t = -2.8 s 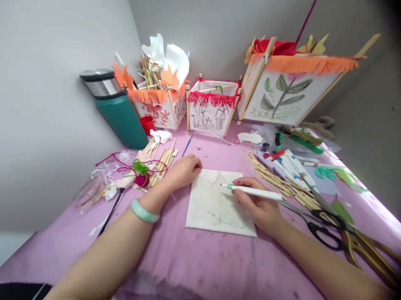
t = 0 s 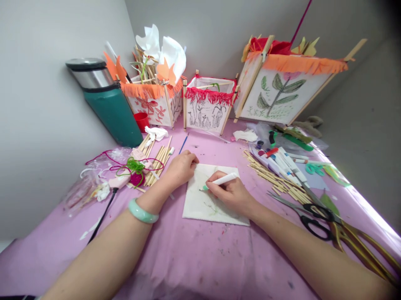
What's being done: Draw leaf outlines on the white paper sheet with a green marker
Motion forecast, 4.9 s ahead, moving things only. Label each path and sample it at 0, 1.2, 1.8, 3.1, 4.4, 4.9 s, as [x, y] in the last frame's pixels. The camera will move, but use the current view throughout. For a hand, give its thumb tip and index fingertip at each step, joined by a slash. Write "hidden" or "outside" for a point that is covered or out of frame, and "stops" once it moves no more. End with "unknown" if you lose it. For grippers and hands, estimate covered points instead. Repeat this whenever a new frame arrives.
white marker with green tip: [219, 182] [213, 189] [217, 187] [226, 184] stops
right hand: [209, 184]/[208, 187] [203, 193]/[203, 195] [206, 192]/[207, 196] [218, 192]/[221, 194] [214, 186]/[214, 188] [214, 191]/[214, 194]

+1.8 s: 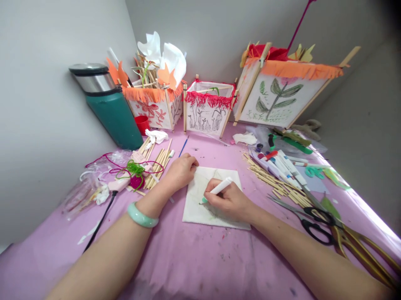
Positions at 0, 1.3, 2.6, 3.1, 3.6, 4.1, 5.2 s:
white marker with green tip: [217, 190] [226, 187] [225, 185] [224, 188] [241, 171] [238, 183] [245, 184]
right hand: [206, 195]/[207, 199] [218, 195]/[221, 198] [214, 190]/[214, 192] [214, 194]/[214, 197] [227, 175]/[229, 179] [228, 184]/[229, 188] [234, 182]/[231, 183]

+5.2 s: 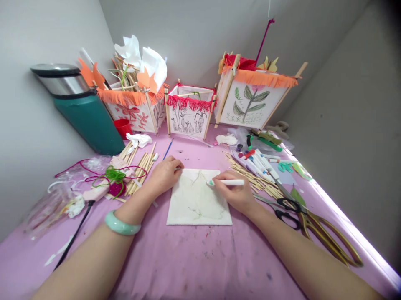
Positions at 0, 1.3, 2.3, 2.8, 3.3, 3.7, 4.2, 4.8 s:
white marker with green tip: [226, 182] [225, 182] [225, 181] [226, 184] [228, 182] [234, 184] [231, 190] [229, 188]
right hand: [215, 181]/[213, 183] [218, 181]/[216, 186] [216, 179]/[214, 184] [220, 182]/[219, 187] [221, 185]/[220, 189] [226, 190]/[225, 194] [227, 197]/[228, 200] [222, 192]/[220, 196]

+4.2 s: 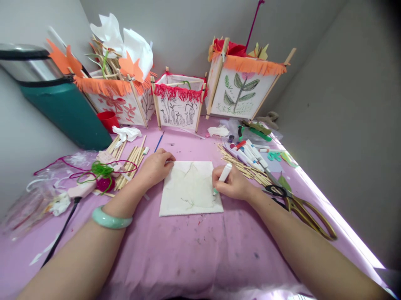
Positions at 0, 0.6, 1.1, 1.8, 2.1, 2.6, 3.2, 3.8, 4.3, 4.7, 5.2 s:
right hand: [218, 186]/[219, 189] [213, 182]/[211, 186] [213, 180]/[212, 184] [215, 178]/[213, 183] [210, 184]/[210, 189] [211, 187]/[211, 192] [208, 188]/[206, 192] [210, 192]/[210, 197] [213, 192]/[214, 196] [216, 186]/[216, 191] [217, 183]/[218, 188]

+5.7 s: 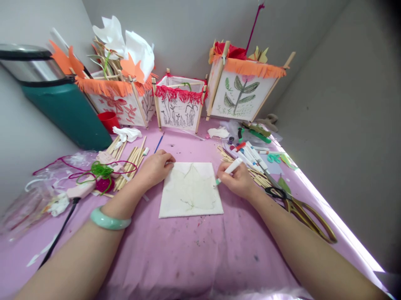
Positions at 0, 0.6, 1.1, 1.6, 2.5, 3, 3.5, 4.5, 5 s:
white marker with green tip: [228, 172] [227, 171] [227, 173] [223, 176] [227, 172] [221, 172] [218, 171] [201, 155] [200, 158]
left hand: [172, 164]/[174, 164] [171, 163]/[174, 164] [171, 163]/[174, 164] [171, 164]/[174, 164] [171, 164]/[174, 164] [171, 164]/[174, 164] [170, 164]/[175, 164] [190, 163]/[190, 164] [190, 159]/[189, 159]
right hand: [220, 176]/[220, 182] [220, 172]/[222, 178] [220, 174]/[221, 180] [218, 179]/[219, 185] [217, 179]/[217, 184] [217, 168]/[216, 176] [213, 170]/[213, 178] [199, 146]/[194, 158] [201, 150]/[195, 155]

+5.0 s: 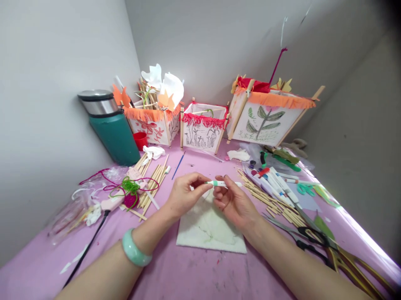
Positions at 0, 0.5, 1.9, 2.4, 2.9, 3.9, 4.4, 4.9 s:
white marker with green tip: [222, 184] [227, 183] [231, 204] [240, 221] [238, 198] [218, 223] [222, 251] [222, 214]
left hand: [213, 185]/[212, 184] [197, 188]/[198, 185] [198, 187]/[202, 188] [198, 187]/[202, 188] [192, 183]/[195, 186] stops
right hand: [224, 176]/[218, 180] [224, 181]/[220, 180] [224, 203]/[219, 198] [229, 214]/[225, 217] [228, 196]/[227, 193] [217, 222]/[209, 213] [218, 244]/[210, 240] [219, 213]/[212, 206]

